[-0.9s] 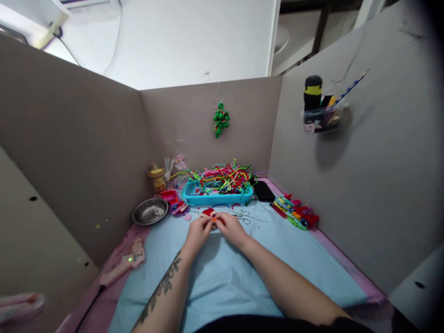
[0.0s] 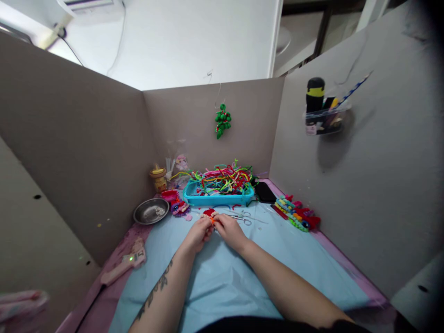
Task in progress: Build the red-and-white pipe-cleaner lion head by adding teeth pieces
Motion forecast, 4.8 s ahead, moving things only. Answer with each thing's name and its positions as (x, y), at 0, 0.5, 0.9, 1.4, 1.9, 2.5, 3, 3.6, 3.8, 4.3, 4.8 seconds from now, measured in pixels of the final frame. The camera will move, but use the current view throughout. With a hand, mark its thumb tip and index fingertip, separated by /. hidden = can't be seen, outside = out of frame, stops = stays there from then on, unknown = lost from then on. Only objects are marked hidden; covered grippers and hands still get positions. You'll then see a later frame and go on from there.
left hand: (214, 221)/(212, 226) (213, 221)/(214, 225) (212, 220)/(214, 225) (202, 228)/(201, 217) (206, 219)/(206, 215) (209, 214)/(211, 211) (218, 220)/(210, 210) (219, 219)/(208, 208) (219, 219)/(208, 208) (214, 216)/(204, 206) (215, 218)/(206, 209)
right hand: (216, 223)/(211, 223) (217, 222)/(212, 221) (217, 222)/(211, 222) (219, 220)/(216, 221) (219, 215)/(217, 220) (220, 221)/(216, 222) (220, 219)/(219, 223) (218, 219)/(221, 224) (218, 219)/(219, 222) (217, 217)/(217, 223) (218, 220)/(212, 214)

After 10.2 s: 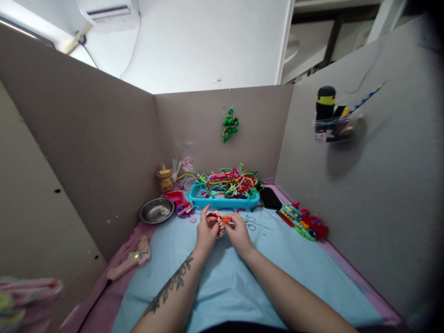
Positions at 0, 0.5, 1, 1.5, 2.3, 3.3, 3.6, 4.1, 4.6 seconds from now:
red-and-white pipe-cleaner lion head: (218, 221) (219, 222) (217, 218) (216, 219) (214, 215) stops

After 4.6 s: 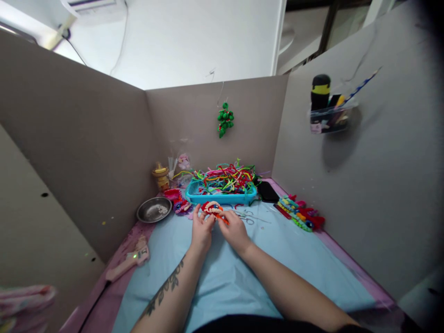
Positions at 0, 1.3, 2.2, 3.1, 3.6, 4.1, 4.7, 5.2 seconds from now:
left hand: (214, 215)/(200, 204) (220, 217)/(219, 222) (221, 220)/(216, 225) (219, 219)/(218, 223) (222, 218)/(223, 220) (218, 215)/(221, 213) (216, 216)/(215, 213) (218, 216)/(217, 211)

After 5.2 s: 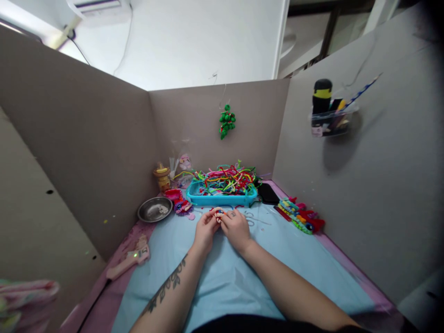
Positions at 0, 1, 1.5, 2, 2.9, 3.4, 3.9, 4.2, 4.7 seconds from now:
left hand: (219, 216)/(218, 211) (221, 219)/(218, 211) (218, 218)/(202, 209) (220, 221)/(205, 208) (216, 221)/(211, 210) (216, 219)/(208, 208) (214, 216)/(204, 208) (213, 217)/(204, 207) (217, 217)/(207, 206)
right hand: (221, 220)/(219, 218) (221, 219)/(219, 218) (221, 220)/(216, 216) (220, 220)/(216, 217) (220, 220)/(215, 219) (219, 222)/(212, 219) (223, 218)/(220, 213) (224, 218)/(219, 218) (223, 219)/(217, 208)

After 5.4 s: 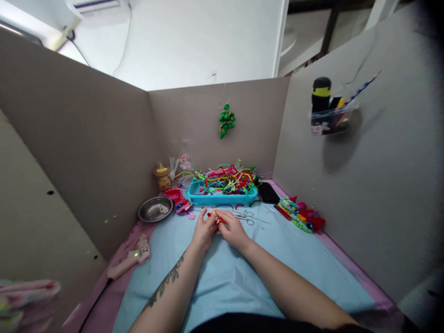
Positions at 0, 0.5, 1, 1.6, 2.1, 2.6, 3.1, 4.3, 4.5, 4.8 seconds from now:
red-and-white pipe-cleaner lion head: (215, 218) (214, 220) (211, 211) (213, 211) (213, 207) (213, 210) (215, 213) (217, 217) stops
left hand: (216, 214)/(207, 208) (210, 213)/(206, 207) (207, 211)/(203, 206) (206, 210)/(206, 205) (214, 215)/(209, 203) (215, 215)/(208, 206) (217, 217)/(205, 203) (219, 221)/(219, 219) stops
right hand: (222, 223)/(212, 212) (221, 228)/(210, 214) (220, 220)/(215, 218) (223, 217)/(219, 215) (222, 216)/(221, 215) (223, 218)/(220, 216) (226, 213)/(225, 213) (226, 218)/(220, 216) (227, 218)/(221, 217) (227, 217)/(225, 221)

